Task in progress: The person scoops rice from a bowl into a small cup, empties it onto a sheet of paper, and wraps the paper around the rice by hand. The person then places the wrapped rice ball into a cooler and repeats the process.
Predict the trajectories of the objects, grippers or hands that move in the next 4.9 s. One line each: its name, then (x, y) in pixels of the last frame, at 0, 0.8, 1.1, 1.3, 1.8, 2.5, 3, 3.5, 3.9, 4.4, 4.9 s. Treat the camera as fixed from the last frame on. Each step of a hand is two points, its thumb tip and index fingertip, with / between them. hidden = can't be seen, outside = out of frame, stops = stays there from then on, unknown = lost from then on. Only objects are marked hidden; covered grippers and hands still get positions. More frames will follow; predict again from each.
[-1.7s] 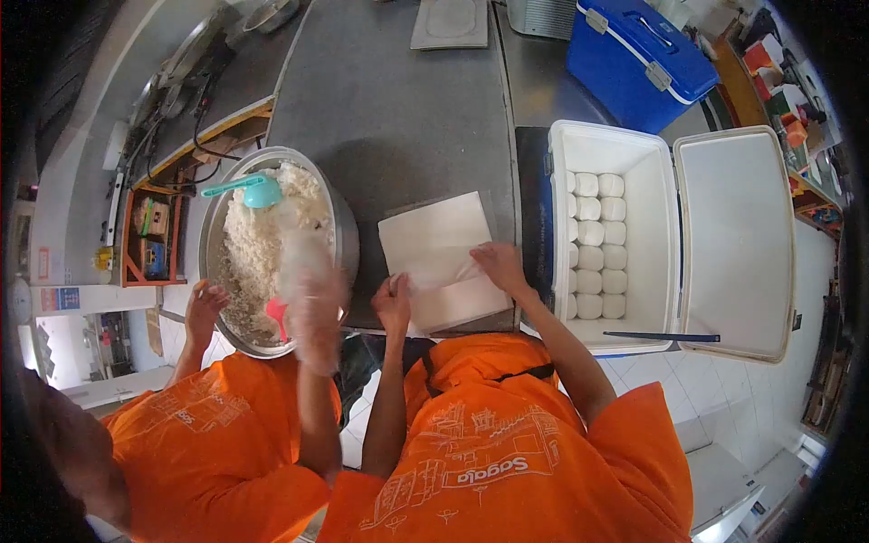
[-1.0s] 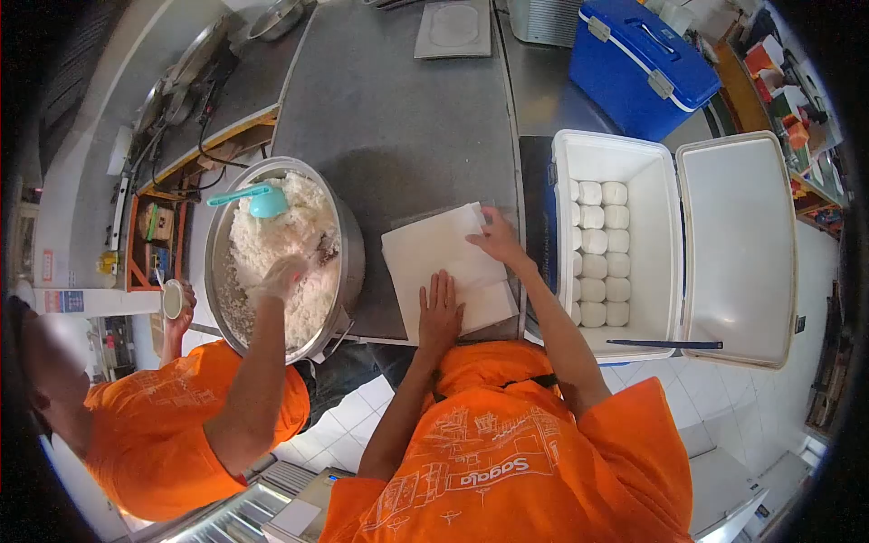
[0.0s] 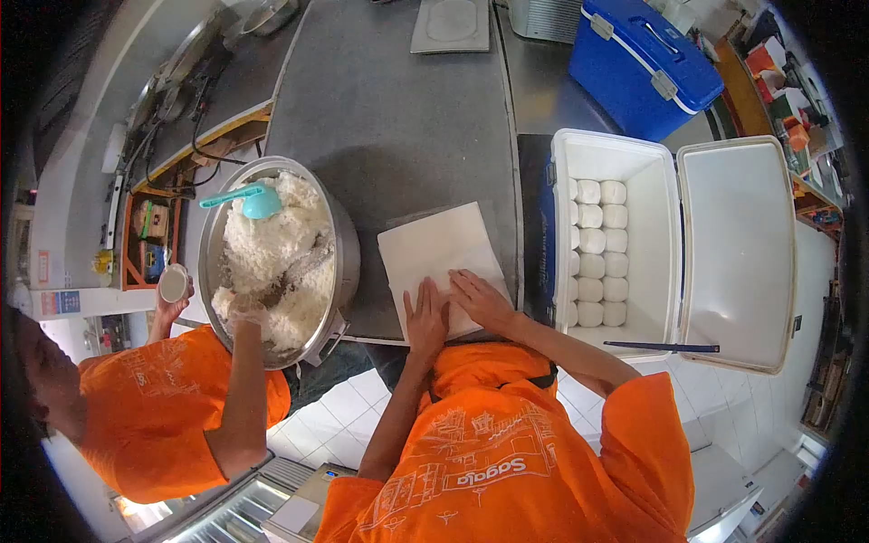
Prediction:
white paper rice wrap: (443, 276) (446, 278) (445, 276) (445, 274) (454, 278) (475, 271) (612, 226) (615, 193) stops
left hand: (443, 301)/(437, 283) (434, 302)/(430, 287) (428, 289)/(419, 266) (429, 282)/(424, 266) (444, 282)/(447, 260) (460, 261)/(466, 252) (448, 320)/(429, 293) (438, 335)/(440, 314) (434, 320)/(432, 314) stops
right hand: (461, 298)/(455, 283) (475, 285)/(465, 270) (473, 276)/(466, 268) (465, 270)/(461, 260) (471, 272)/(466, 264) (466, 287)/(479, 251) (610, 214)/(611, 215) (607, 195)/(617, 199) (591, 208)/(592, 204) (364, 459)/(357, 450) (357, 445)/(355, 430)

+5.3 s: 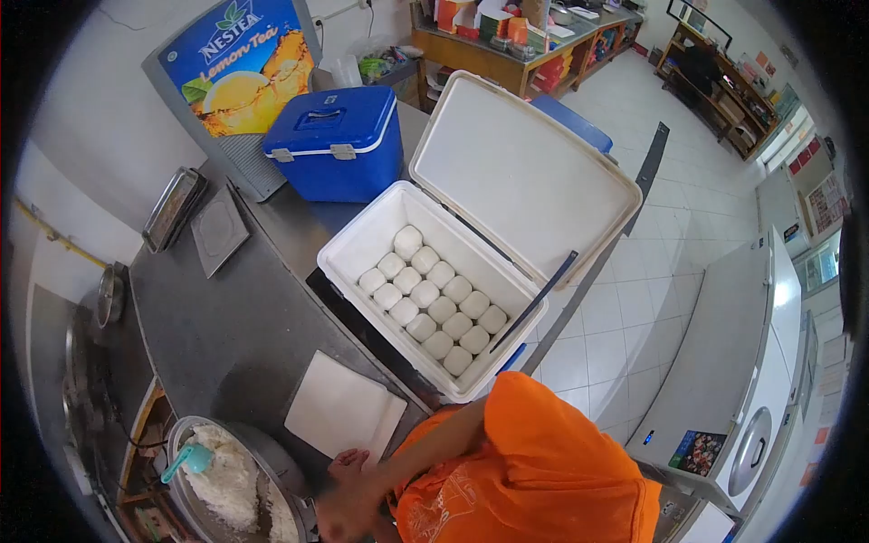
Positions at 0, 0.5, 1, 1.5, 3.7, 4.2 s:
white paper rice wrap: (344, 410) (339, 414) (335, 417) stops
left hand: (364, 452)/(355, 451) (371, 449)/(360, 447) (371, 453)/(366, 456) (367, 454)/(362, 458) (321, 440)/(321, 422) (325, 444)/(324, 444)
right hand: (340, 531)/(337, 517) (378, 418)/(377, 413) (387, 417)/(383, 415) (384, 416)/(382, 413) (375, 417)/(376, 416) (343, 397)/(346, 393)

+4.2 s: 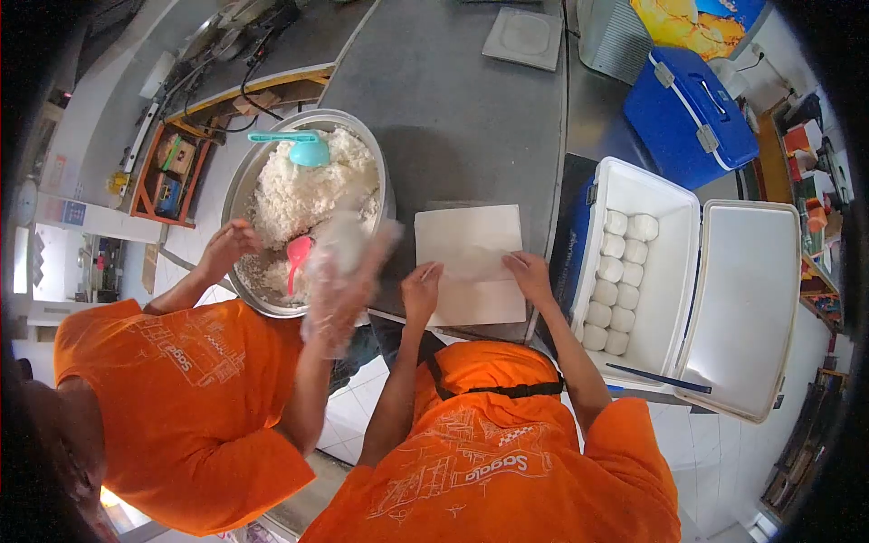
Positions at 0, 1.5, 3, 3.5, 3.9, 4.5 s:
left hand: (440, 269)/(435, 266) (472, 292)/(470, 266) (457, 266)/(456, 257) (467, 285)/(462, 262) (454, 277)/(446, 257) (485, 274)/(456, 249)
right hand: (506, 260)/(507, 259) (481, 270)/(476, 266) (492, 264)/(490, 252) (478, 268)/(478, 258) (464, 277)/(463, 256) (474, 283)/(476, 257)

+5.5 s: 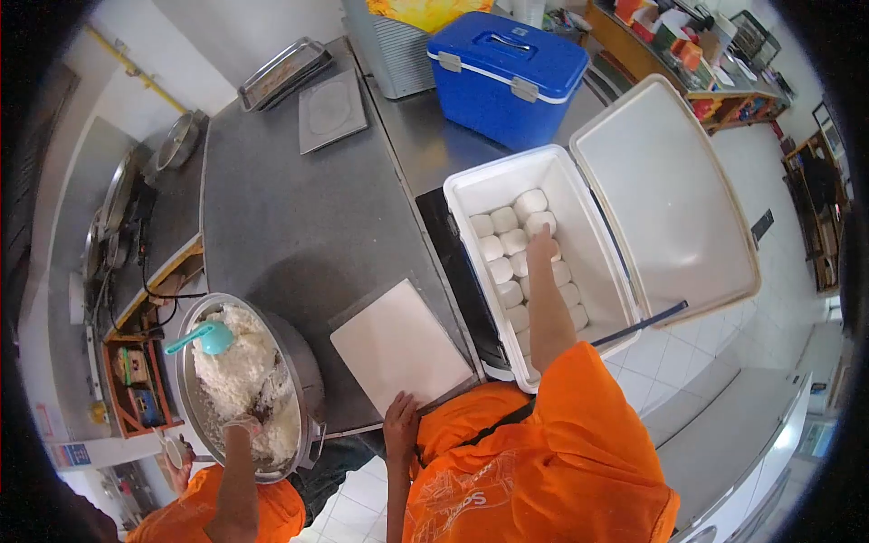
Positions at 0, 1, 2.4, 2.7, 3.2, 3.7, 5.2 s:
left hand: (421, 413)/(412, 396) (413, 405)/(409, 391) (407, 394)/(401, 387) (408, 394)/(406, 390) (411, 396)/(410, 391) (387, 364)/(399, 344) (419, 375)/(400, 353)
right hand: (543, 221)/(539, 228) (425, 386)/(420, 373) (419, 384)/(421, 380) (418, 383)/(418, 377) (427, 379)/(429, 378) (439, 373)/(439, 371) (435, 330)/(435, 311)

